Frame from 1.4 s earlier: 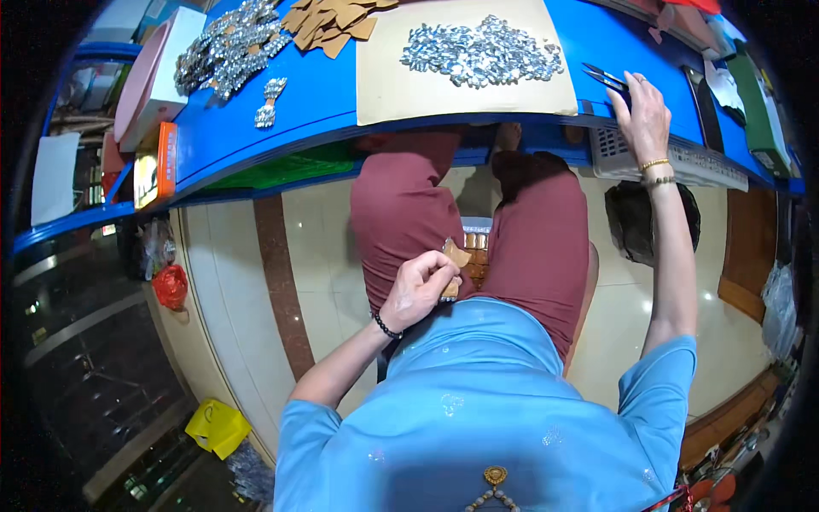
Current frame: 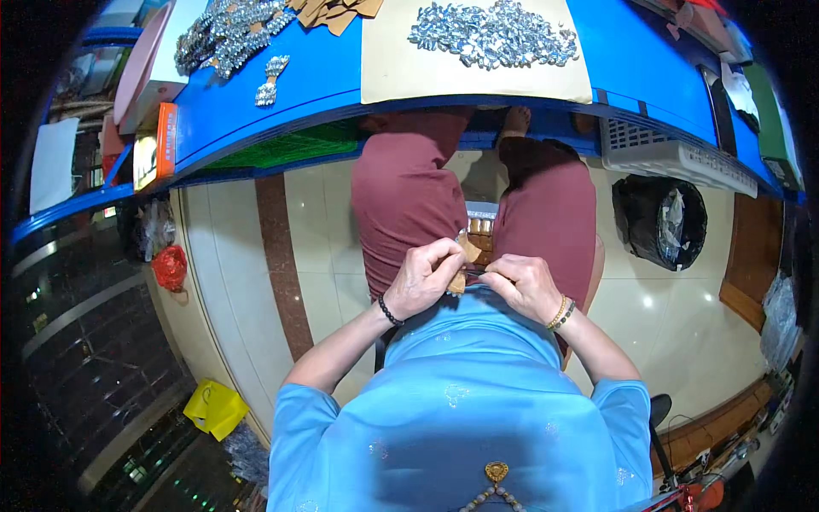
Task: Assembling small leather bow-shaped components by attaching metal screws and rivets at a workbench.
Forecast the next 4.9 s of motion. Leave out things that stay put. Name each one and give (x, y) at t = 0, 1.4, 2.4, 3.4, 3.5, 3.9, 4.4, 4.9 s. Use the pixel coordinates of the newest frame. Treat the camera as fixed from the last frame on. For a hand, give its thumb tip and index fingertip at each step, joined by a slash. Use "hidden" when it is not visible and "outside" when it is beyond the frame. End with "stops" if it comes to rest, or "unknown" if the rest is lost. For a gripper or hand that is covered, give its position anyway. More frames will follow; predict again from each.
black thread snips: (476, 270) (544, 191) (522, 201) (537, 254) (546, 259) (602, 301) (611, 302) (610, 291)
rhinestone leather bow: (462, 264) (251, 97) (271, 82) (253, 95) stops
left hand: (460, 257)/(461, 261) (251, 89)/(259, 115) (272, 87)/(265, 95) (485, 302)/(490, 299) (486, 307)/(490, 303) (502, 327)/(503, 325) (505, 328)/(503, 326) (523, 341)/(522, 340)
right hand: (488, 278)/(492, 274) (524, 201)/(523, 211) (507, 211)/(506, 222) (520, 259)/(513, 268) (528, 265)/(519, 273) (586, 303)/(573, 303) (599, 303)/(587, 306) (598, 292)/(587, 291)

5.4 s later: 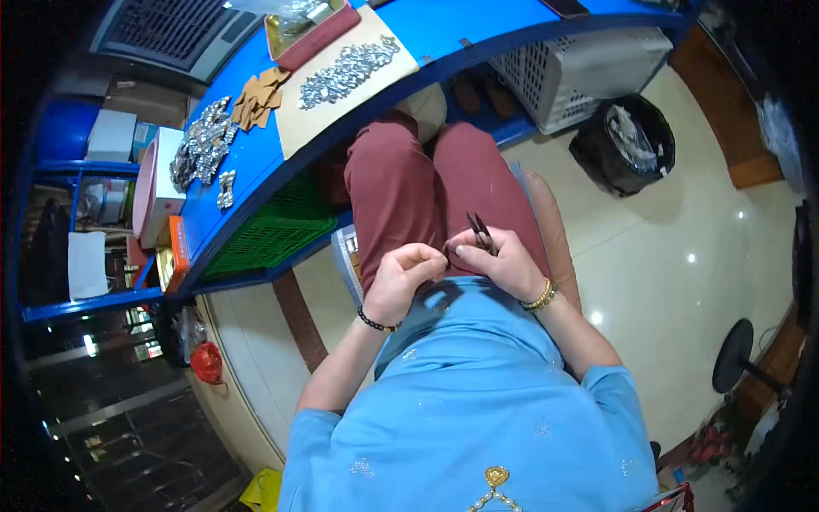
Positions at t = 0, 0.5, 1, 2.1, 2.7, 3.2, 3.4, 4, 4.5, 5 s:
black thread snips: (481, 236) (471, 222) (464, 211) (377, 4) outside (393, 43) (417, 104) hidden hidden (411, 198)
silver thread spool: (320, 13) (320, 13) (320, 13) (320, 13) (320, 13) (285, 46) (275, 47) (237, 46) (262, 51) (262, 51)
long clear thread: hidden hidden hidden hidden hidden (366, 57) (384, 116) (273, 114) (275, 119) (343, 152)
left hand: (438, 260)/(441, 263) (439, 252)/(442, 253) (440, 243)/(438, 245) (391, 139)/(393, 140) (397, 150)/(398, 151) (353, 126)/(351, 122) (369, 121)/(370, 117) (343, 159)/(348, 158) (338, 169)/(345, 163) (339, 166)/(341, 171)
right hand: (463, 250)/(456, 246) (450, 237)/(447, 239) (446, 227)/(445, 232) (372, 6)/(372, 6) outside (377, 49)/(386, 55) (395, 114)/(403, 120) (286, 7)/outside unknown

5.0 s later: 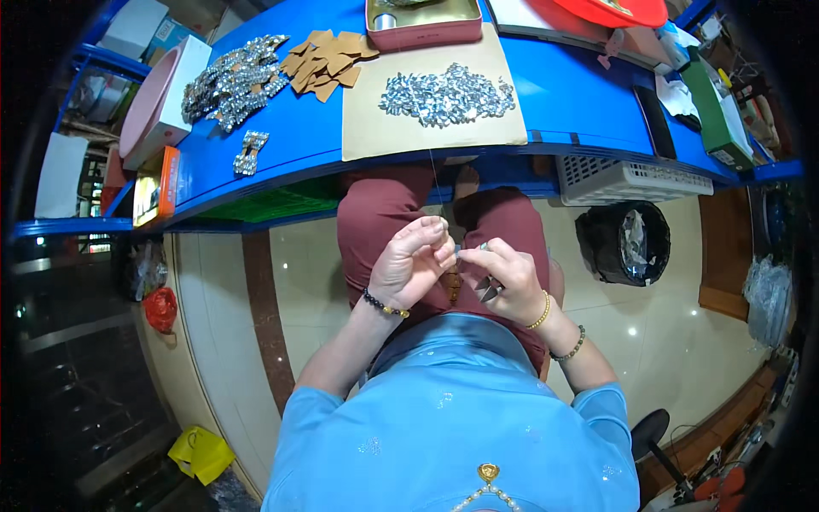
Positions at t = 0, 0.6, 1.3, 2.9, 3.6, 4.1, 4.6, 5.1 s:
black thread snips: (490, 289) (496, 254) (510, 235) (500, 240) stops
long clear thread: (440, 209) (439, 208) (459, 239) (467, 250) stops
left hand: (434, 225)/(433, 230) (444, 230)/(447, 225) (451, 240)/(453, 237) (464, 253)/(465, 253) stops
right hand: (470, 275)/(463, 258) (461, 256)/(460, 250) (476, 243)/(473, 247) (473, 248)/(471, 254) stops

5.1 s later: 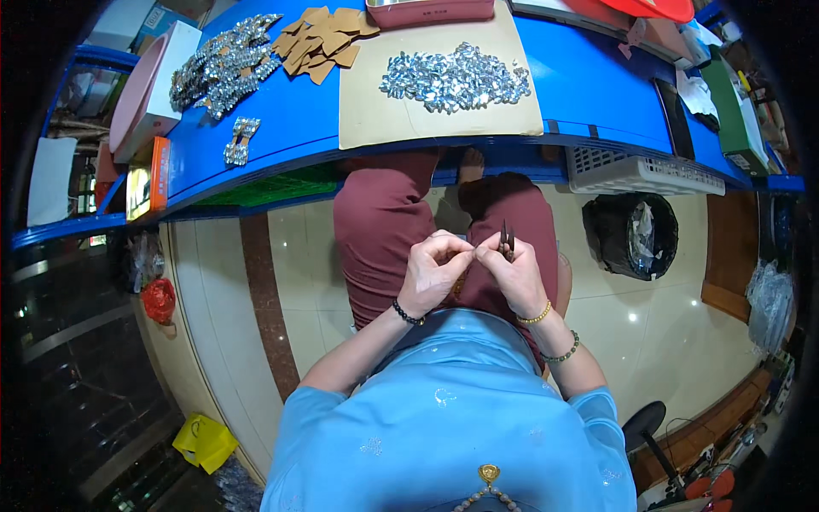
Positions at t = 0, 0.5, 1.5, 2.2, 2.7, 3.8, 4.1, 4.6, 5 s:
black thread snips: (507, 242) (506, 243) (505, 244) (508, 258) (505, 259) (482, 262) (460, 258) (482, 236) (435, 169)
long clear thread: (473, 251) (474, 253) (473, 256) hidden hidden hidden hidden hidden (362, 206)
left hand: (471, 254)/(470, 255) (467, 256)/(468, 253) (466, 258)/(468, 256) (460, 252)/(462, 252) (463, 257)/(464, 262) (461, 241)/(463, 243) (436, 225)/(440, 230) (393, 231)/(397, 237) (281, 311)/(298, 319)
right hand: (480, 249)/(481, 257) (481, 251)/(482, 258) (481, 253)/(482, 260) (491, 252)/(483, 239) (499, 247)/(490, 232) (470, 260)/(473, 254) (462, 259)/(464, 248) (481, 240)/(480, 221) (416, 177)/(415, 170)

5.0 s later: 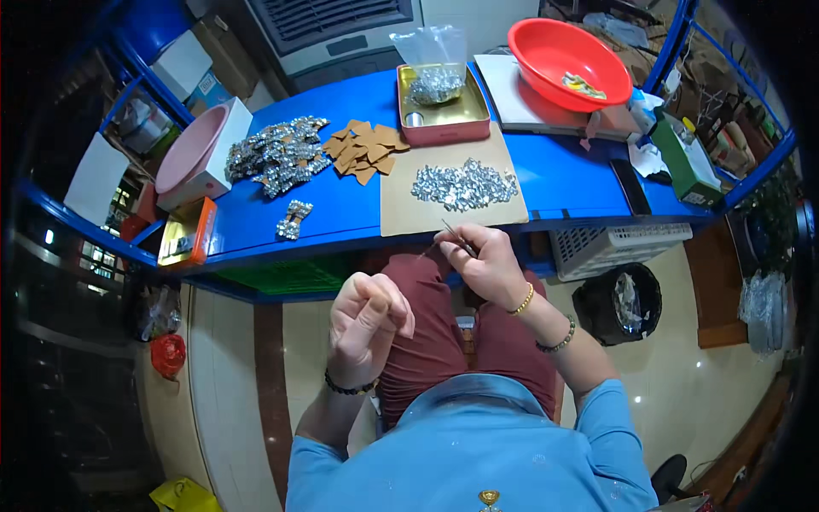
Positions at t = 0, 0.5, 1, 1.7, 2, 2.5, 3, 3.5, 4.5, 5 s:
black thread snips: (461, 241) (477, 259) (481, 237) (441, 162) (427, 157) (429, 157) (458, 155) (508, 163) (697, 398) (661, 435)
long clear thread: (424, 252) (428, 272) (446, 306) (306, 287) (300, 276) (282, 267) (284, 283) hidden hidden hidden
left hand: (378, 300)/(385, 310) (388, 331)/(394, 339) (409, 387)/(412, 389) (145, 485)/(150, 488) (141, 484)/(148, 489) (133, 458)/(140, 465) (134, 437)/(144, 443) (201, 313)/(203, 313) (490, 157)/(495, 161) (482, 167)/(484, 171)
right hand: (449, 245)/(448, 242) (451, 264)/(451, 264) (464, 240)/(464, 246) (443, 169)/(445, 169) (435, 165)/(434, 164) (425, 158)/(423, 160) (457, 158)/(458, 157) (497, 168)/(495, 171) (698, 388)/(700, 385) (662, 431)/(664, 430)

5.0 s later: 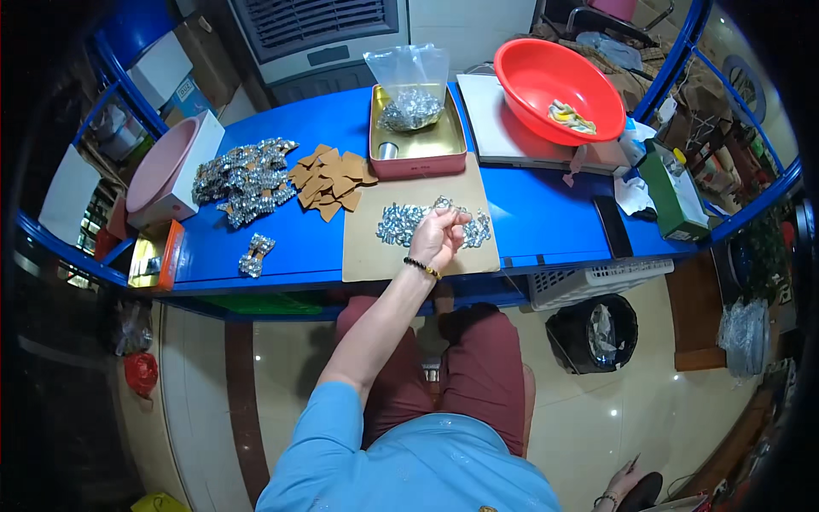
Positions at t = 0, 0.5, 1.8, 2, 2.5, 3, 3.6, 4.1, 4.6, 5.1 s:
black thread snips: (632, 466) (604, 446) (434, 342) (443, 351) (437, 374) (454, 356) (455, 356) (459, 370) stops
left hand: (453, 208)/(455, 212) (447, 287)/(452, 288) (415, 361)/(417, 365) (423, 362)/(424, 366) (424, 365)/(428, 365) (428, 359)/(429, 360) (434, 368)/(435, 373) (434, 371)/(435, 374) (437, 376)/(436, 380) (439, 378)/(438, 382)
right hand: (633, 462)/(635, 461) (603, 441)/(601, 448) (425, 357)/(424, 357) (429, 357)/(432, 356) (441, 376)/(438, 371) (438, 359)/(439, 365) (442, 363)/(442, 369) (445, 373)/(445, 373) (452, 377)/(449, 375) (451, 379)/(450, 381)

